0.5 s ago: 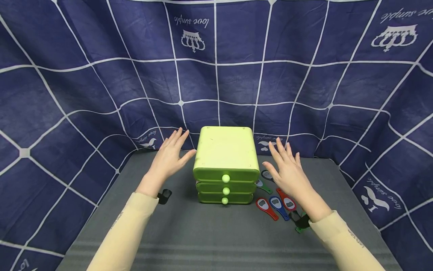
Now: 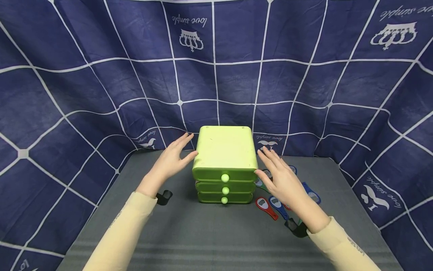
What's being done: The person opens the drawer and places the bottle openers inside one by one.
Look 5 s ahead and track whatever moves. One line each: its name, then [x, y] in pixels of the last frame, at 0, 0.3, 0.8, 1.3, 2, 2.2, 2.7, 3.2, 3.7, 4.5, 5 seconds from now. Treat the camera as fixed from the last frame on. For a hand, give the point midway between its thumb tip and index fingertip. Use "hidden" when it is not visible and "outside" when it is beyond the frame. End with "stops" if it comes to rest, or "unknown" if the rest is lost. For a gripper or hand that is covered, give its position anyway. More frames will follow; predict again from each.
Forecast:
green top drawer: [225, 175] [225, 175] [225, 175] [225, 175] [225, 176] [225, 176] [225, 176] [225, 180] [225, 187] [225, 192] [226, 193]
left hand: [192, 144] [196, 146] [198, 148] stops
right hand: [256, 162] [249, 170] [231, 188] [223, 187] [221, 181] [221, 180] [221, 181] [220, 188] [220, 201] [221, 208] [226, 220]

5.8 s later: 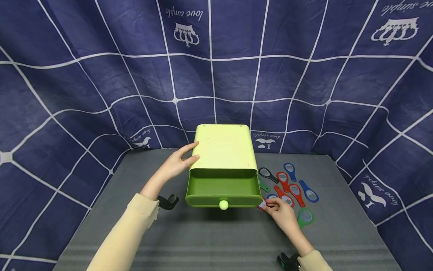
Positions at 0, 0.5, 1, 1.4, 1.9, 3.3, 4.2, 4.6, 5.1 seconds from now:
red bottle opener: [263, 205] [263, 205] [262, 204] [264, 206] [273, 187] [225, 190] [223, 193] stops
right hand: [264, 208] [260, 206] [261, 207] [263, 208] [271, 189] [227, 189] [268, 171] [285, 186] [308, 209]

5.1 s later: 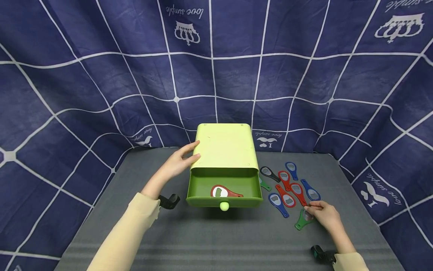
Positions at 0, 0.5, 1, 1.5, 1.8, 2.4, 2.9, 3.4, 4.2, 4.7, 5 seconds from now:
green bottle opener: [304, 218] [304, 218] [304, 219] [298, 217] [296, 203] [265, 165] [235, 177] [229, 188] stops
right hand: [309, 209] [312, 218] [310, 220] [301, 217] [299, 201] [268, 162] [236, 177] [228, 188] [237, 179] [265, 165] [275, 170]

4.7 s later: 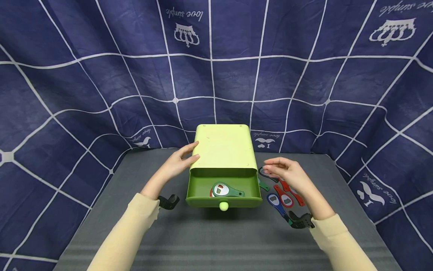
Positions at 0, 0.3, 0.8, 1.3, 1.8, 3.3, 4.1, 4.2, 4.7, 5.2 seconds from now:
red bottle opener: [284, 198] [284, 198] [284, 198] [284, 198] [283, 197] [286, 196] [273, 166] [267, 165] [243, 174] [229, 188]
right hand: [264, 165] [273, 170] [283, 183] [285, 197] [287, 201] [292, 198] [279, 166] [273, 165] [250, 173] [233, 185]

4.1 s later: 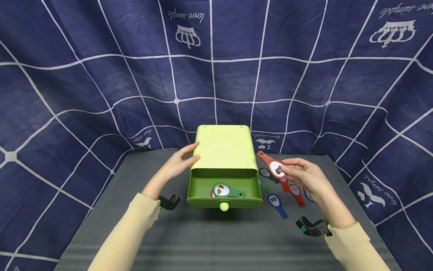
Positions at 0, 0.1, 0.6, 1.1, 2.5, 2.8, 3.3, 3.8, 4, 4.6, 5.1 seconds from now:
red bottle opener: [273, 166] [267, 166] [244, 174] [230, 188] [225, 192] stops
right hand: [280, 166] [274, 166] [250, 173] [233, 185] [235, 182] [234, 190] [223, 225] [216, 225] [215, 217] [216, 209] [216, 203]

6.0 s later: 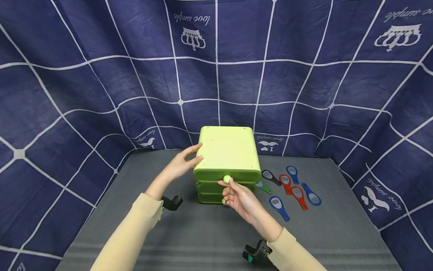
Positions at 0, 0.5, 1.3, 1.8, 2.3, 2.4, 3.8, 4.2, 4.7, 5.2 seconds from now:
green middle drawer: [223, 189] [223, 189] [223, 189] [223, 189] [223, 189] [228, 189] [229, 203] [229, 207] stops
right hand: [221, 182] [221, 181] [221, 182] [222, 192] [221, 197] [222, 196] [219, 220] [220, 232] [220, 236] [220, 237]

